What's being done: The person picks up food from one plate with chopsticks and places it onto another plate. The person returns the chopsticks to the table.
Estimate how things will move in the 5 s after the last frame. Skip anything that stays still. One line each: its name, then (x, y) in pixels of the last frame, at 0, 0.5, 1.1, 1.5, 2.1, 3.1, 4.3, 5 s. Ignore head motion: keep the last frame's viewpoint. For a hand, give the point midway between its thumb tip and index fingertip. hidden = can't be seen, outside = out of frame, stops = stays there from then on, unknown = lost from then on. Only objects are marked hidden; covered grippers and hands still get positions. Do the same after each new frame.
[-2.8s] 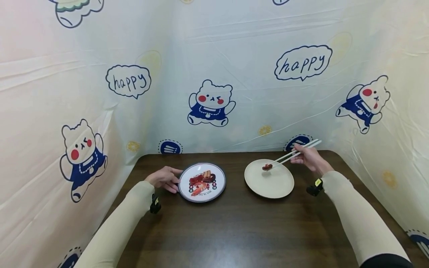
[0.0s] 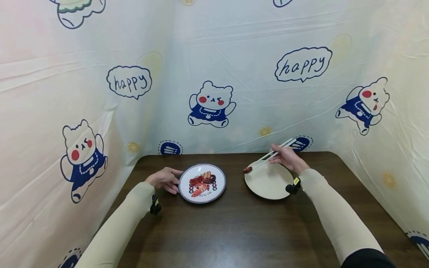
pair of pale green chopsticks: (271, 153) (265, 155) (259, 155) (252, 157) (245, 158) (236, 163) (233, 165) (234, 167)
round brown food piece: (248, 170) (242, 170) (236, 171) (229, 174) (223, 177) (214, 183) (211, 185) (211, 187)
right hand: (265, 149) (260, 149) (253, 149) (246, 150) (239, 152) (228, 158) stops

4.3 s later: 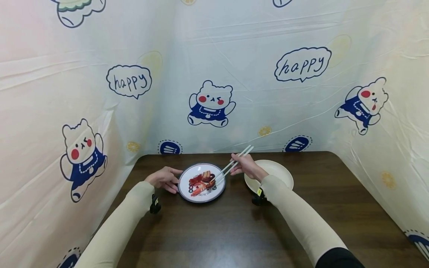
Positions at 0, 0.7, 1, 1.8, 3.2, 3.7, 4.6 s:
pair of pale green chopsticks: (233, 165) (234, 166) (236, 166) (240, 167) (255, 165) (252, 169) (244, 198)
right hand: (225, 158) (227, 159) (228, 158) (232, 160) (247, 159) (242, 167) (230, 200)

